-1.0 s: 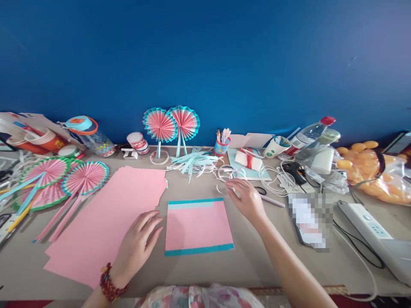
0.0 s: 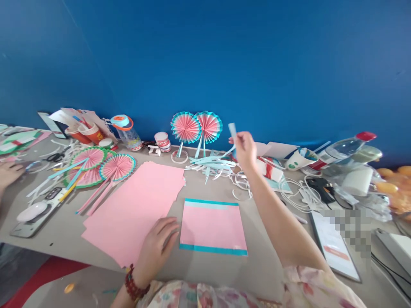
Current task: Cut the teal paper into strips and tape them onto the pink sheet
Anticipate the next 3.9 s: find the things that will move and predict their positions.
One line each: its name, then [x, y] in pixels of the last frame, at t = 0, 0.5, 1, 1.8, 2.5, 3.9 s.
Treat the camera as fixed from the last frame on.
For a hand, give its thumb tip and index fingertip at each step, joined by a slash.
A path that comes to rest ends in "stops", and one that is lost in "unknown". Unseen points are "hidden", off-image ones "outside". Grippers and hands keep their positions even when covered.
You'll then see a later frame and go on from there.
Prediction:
light teal paper strip: [234, 135] [216, 229] [210, 230] [204, 243] [198, 241] [190, 241]
light teal paper strip: [227, 153] [205, 202] stops
left hand: [174, 232]/[181, 227] [188, 233]/[192, 223] [196, 224]/[198, 228] [191, 235]/[194, 237] [186, 237]/[189, 237] [175, 255]/[184, 247]
right hand: [235, 139]/[230, 139] [226, 228]/[221, 227] [220, 233]/[217, 234] [214, 246]/[213, 246] [203, 237]/[205, 244] [196, 237]/[199, 245]

